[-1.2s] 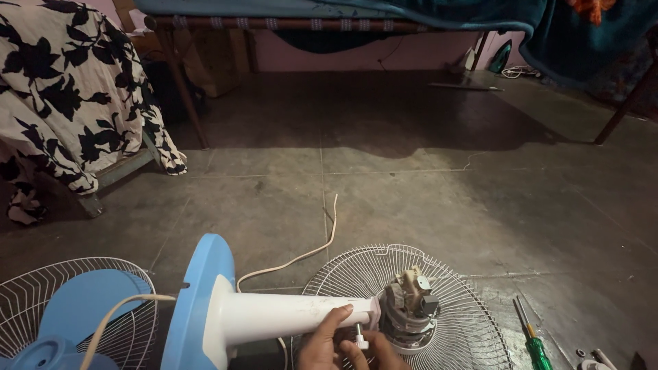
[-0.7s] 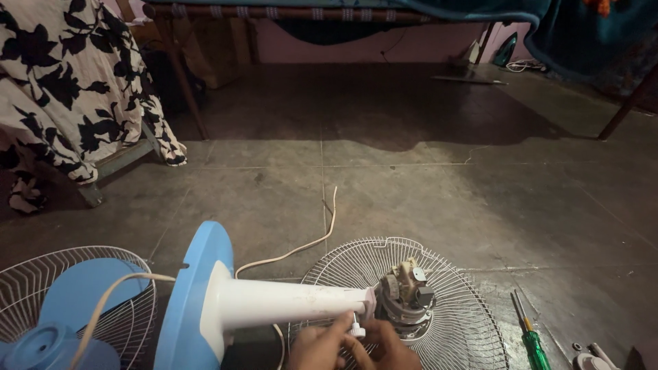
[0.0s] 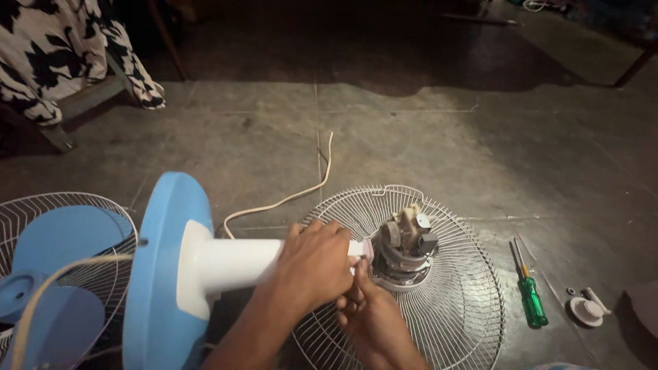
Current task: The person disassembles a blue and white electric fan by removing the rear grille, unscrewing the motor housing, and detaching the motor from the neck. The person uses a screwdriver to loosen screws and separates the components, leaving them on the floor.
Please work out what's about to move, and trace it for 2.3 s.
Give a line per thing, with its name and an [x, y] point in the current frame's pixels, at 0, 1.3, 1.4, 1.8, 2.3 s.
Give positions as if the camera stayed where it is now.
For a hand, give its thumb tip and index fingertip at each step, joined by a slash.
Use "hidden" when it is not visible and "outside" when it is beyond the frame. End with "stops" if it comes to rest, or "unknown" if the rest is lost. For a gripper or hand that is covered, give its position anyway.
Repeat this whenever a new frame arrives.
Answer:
blue and white fan stand with motor: [250, 264] [252, 253] [251, 255] [260, 251] [262, 260]
left hand: [353, 264]/[342, 247] [357, 248]/[345, 246] [358, 249]/[347, 245] [359, 280]/[357, 236] [362, 279]/[360, 237]
right hand: [364, 264]/[349, 275] [351, 274]/[342, 279] [355, 280]/[354, 281] [488, 262]/[487, 271] [620, 283]/[608, 280]

